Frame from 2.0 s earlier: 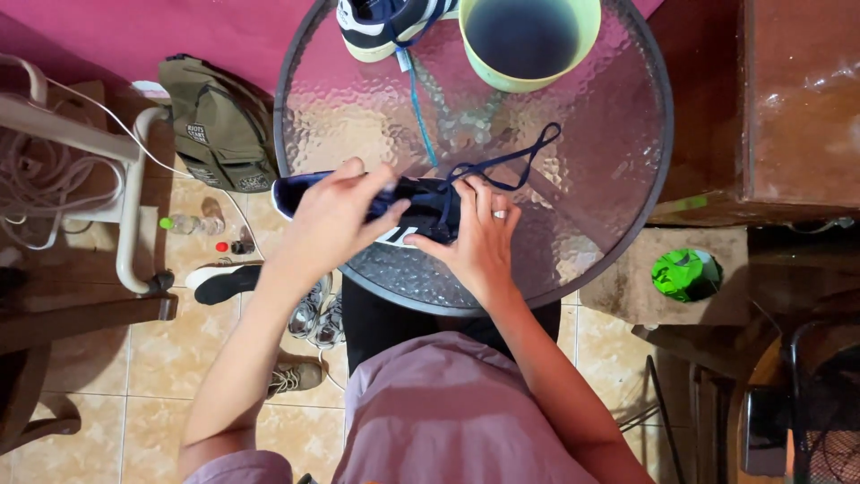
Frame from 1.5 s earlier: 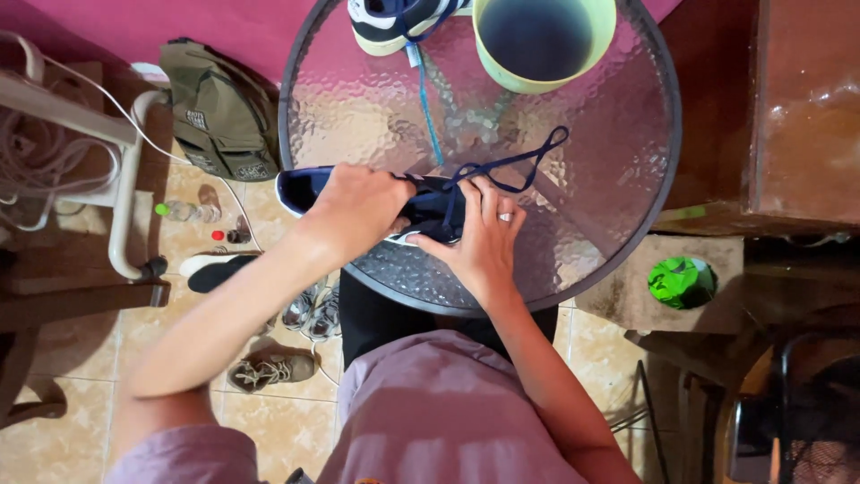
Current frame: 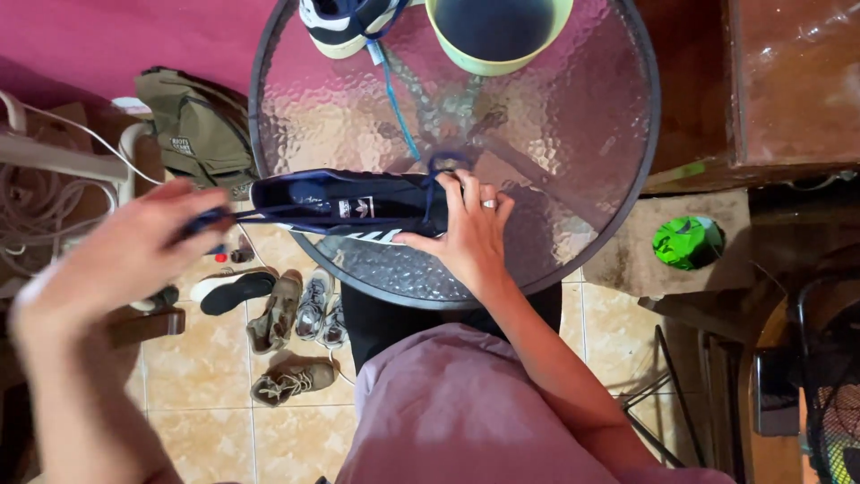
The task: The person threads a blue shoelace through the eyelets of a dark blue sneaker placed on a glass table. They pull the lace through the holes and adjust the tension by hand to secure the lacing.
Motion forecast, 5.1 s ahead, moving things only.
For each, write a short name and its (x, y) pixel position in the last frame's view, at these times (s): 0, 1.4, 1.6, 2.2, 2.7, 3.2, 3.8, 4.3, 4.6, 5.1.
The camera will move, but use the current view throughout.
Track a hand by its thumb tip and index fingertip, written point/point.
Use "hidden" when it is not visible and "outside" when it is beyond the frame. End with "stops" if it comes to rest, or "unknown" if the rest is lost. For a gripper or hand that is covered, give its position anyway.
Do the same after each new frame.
dark blue sneaker with white stripes: (365, 206) (351, 210) (354, 206) (354, 203) (354, 203) (362, 206) (363, 207) (360, 216) (358, 217) (402, 207)
blue shoelace: (235, 216) (252, 165) (213, 188) (139, 202) (141, 194) (319, 198) (341, 201) (342, 203) (341, 198) (380, 196)
left hand: (225, 232)/(236, 213) (248, 162)/(224, 193) (240, 157)/(214, 201) (36, 177)/(51, 184) (89, 151)/(92, 222) (344, 191)/(316, 201) (352, 191)/(332, 201) (354, 192)/(335, 204) (353, 185)/(336, 200) (403, 183)/(386, 194)
right hand: (396, 241)/(440, 179) (442, 228)/(445, 179) (411, 240)/(431, 166) (415, 237)/(433, 172) (412, 237)/(426, 177) (424, 211)/(429, 209) (422, 223)/(421, 212) (419, 218)/(422, 208) (426, 233)/(424, 217) (496, 189)/(489, 174)

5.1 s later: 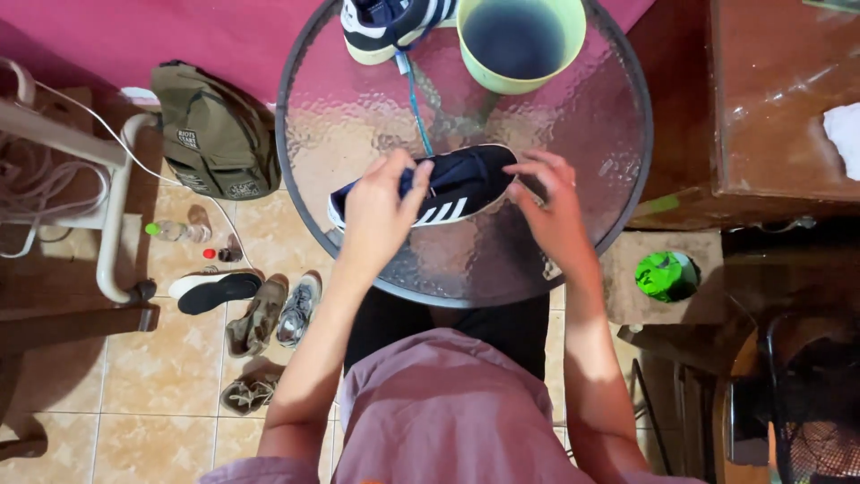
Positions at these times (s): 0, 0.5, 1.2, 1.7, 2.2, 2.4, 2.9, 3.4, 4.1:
dark blue sneaker with white stripes: (430, 188) (430, 188) (430, 188) (430, 188) (428, 180) (439, 194) (443, 226) (442, 220) (446, 229)
blue shoelace: (407, 179) (411, 131) (511, 109) (513, 121) (510, 115) (534, 95) (537, 86) (574, 122) (536, 146)
left hand: (431, 168)/(413, 179) (425, 90)/(421, 121) (459, 92)/(440, 100) (448, 108)/(452, 95) (462, 213)/(461, 193) (468, 227)/(464, 221) (497, 242)/(482, 234) (495, 217)/(490, 212) (536, 129)/(567, 112)
right hand: (510, 188)/(506, 173) (434, 185)/(430, 133) (575, 122)/(563, 137) (569, 144)/(559, 140) (569, 142)/(585, 115) (544, 151)/(582, 103) (549, 133)/(562, 83) (628, 103)/(645, 73) (536, 160)/(590, 84)

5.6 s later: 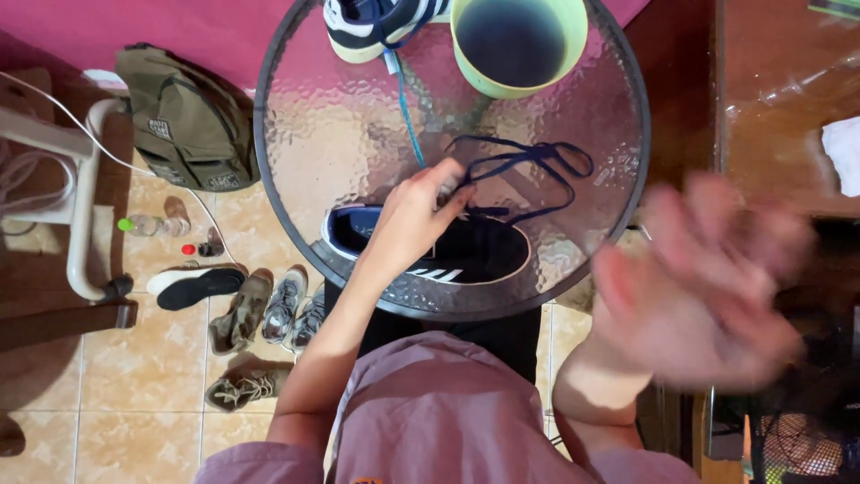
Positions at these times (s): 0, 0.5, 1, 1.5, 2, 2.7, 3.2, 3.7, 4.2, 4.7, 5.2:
blue shoelace: (524, 159) (523, 171) (532, 167) (524, 161) (488, 133) (515, 138) (528, 168) (527, 171) (528, 180) (523, 187) (536, 176)
left hand: (471, 191)/(462, 184) (476, 192)/(471, 181) (478, 192)/(475, 179) (489, 190)/(487, 178) (452, 107)/(459, 103) (484, 109)/(495, 102) (520, 171)/(520, 163) (471, 244)/(469, 233) (463, 245)/(461, 242) (468, 238)/(463, 237) (469, 275)/(467, 267)

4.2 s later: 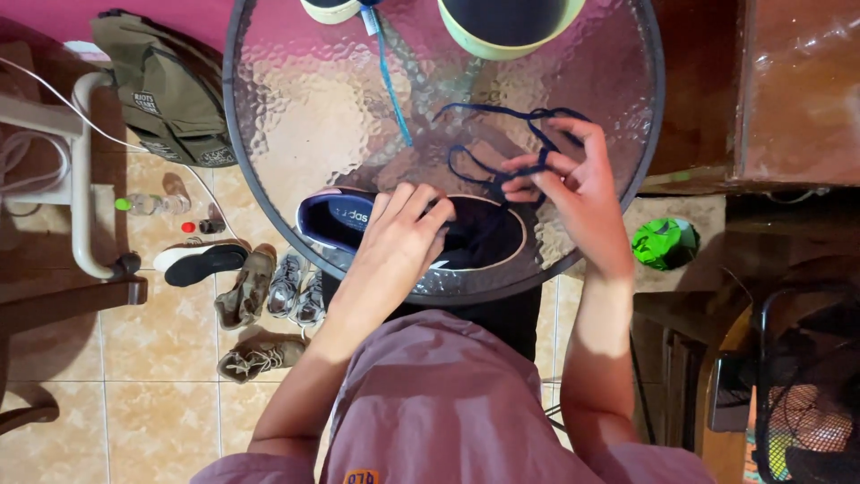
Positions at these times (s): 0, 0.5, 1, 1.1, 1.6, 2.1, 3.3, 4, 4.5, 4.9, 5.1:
dark blue sneaker with white stripes: (413, 229) (414, 232) (413, 226) (412, 223) (388, 184) (388, 183) (375, 197) (375, 194) stops
blue shoelace: (517, 155) (513, 162) (526, 149) (534, 149) (513, 151) (510, 151) (488, 167) (525, 138) (470, 129) stops
left hand: (446, 229)/(444, 226) (451, 222)/(445, 221) (454, 261)/(451, 252) (449, 258)/(445, 257) (415, 227)/(401, 223) (410, 220)/(419, 208) (408, 232)/(400, 234) (406, 230)/(397, 225) (407, 232)/(400, 228) (409, 227)/(410, 220) (409, 227)/(410, 219)
right hand: (538, 169)/(557, 124) (539, 185)/(514, 168) (566, 161)/(564, 126) (556, 166)/(563, 142) (477, 209)/(486, 195) (444, 217)/(433, 177) (514, 175)/(498, 149) (638, 88)/(621, 50) (477, 57)/(478, 33) (443, 240)/(445, 214) (459, 244)/(463, 232)

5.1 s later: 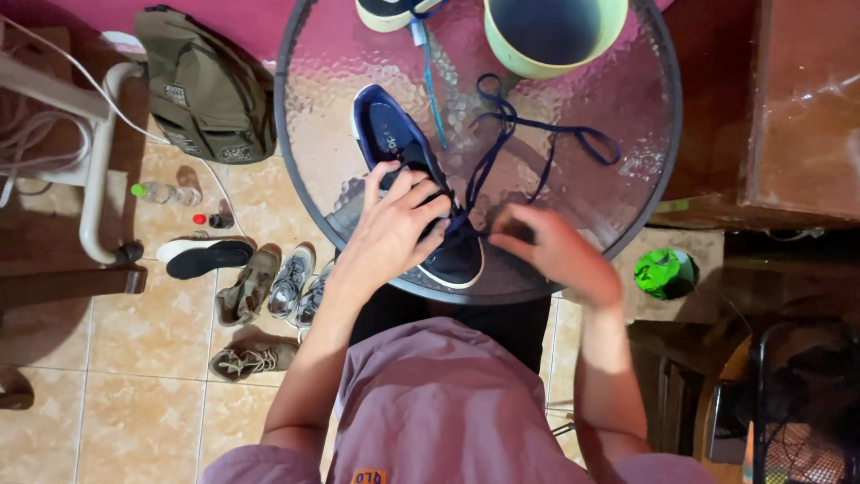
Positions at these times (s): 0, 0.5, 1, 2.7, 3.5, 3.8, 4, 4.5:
blue shoelace: (508, 132) (506, 135) (505, 136) hidden (469, 205) (465, 218) (465, 214) (461, 210)
left hand: (443, 223)/(445, 216) (439, 227)/(440, 224) (420, 219)/(421, 221) unknown
right hand: (488, 244)/(491, 234) (448, 241)/(465, 215) (459, 226)/(470, 223) (461, 228)/(470, 190) (467, 225)/(476, 193) (467, 222)/(468, 200) (469, 222)/(467, 206) (470, 220)/(468, 208)

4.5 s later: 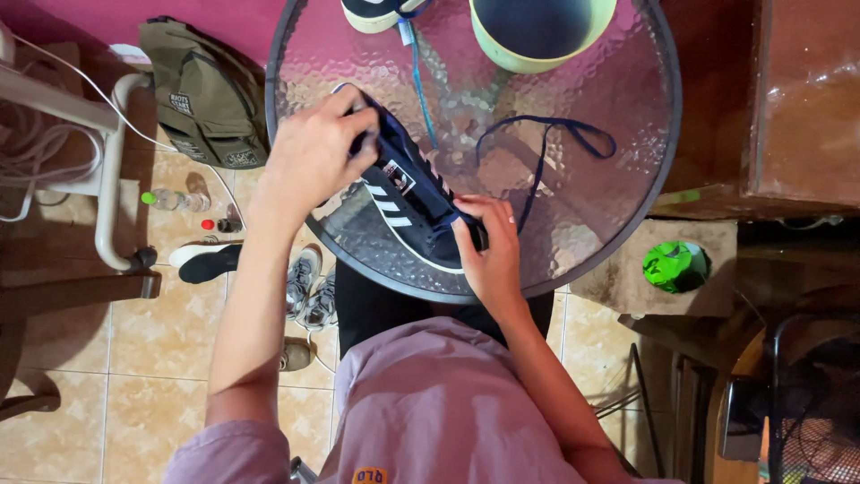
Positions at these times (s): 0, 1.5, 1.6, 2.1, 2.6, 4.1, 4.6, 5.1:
dark blue sneaker with white stripes: (407, 181) (392, 182) (391, 180) (394, 182) (394, 185) (389, 179) (387, 177) (396, 176)
blue shoelace: (450, 208) (540, 217) (535, 211) (591, 198) (448, 186) (425, 144) (425, 155) (440, 164)
left hand: (373, 141)/(365, 138) (410, 197)/(418, 190) (445, 231)/(444, 216) (456, 231)/(452, 214) (432, 220)/(419, 181) (399, 230)/(408, 215) (403, 235)/(399, 217) (412, 226)/(421, 215)
right hand: (457, 219)/(456, 207) (579, 218)/(570, 225) (580, 223)/(562, 212) (747, 232)/(810, 178) (581, 171)/(571, 134) (423, 234)/(419, 229) (456, 217)/(447, 207) (462, 211)/(451, 197)

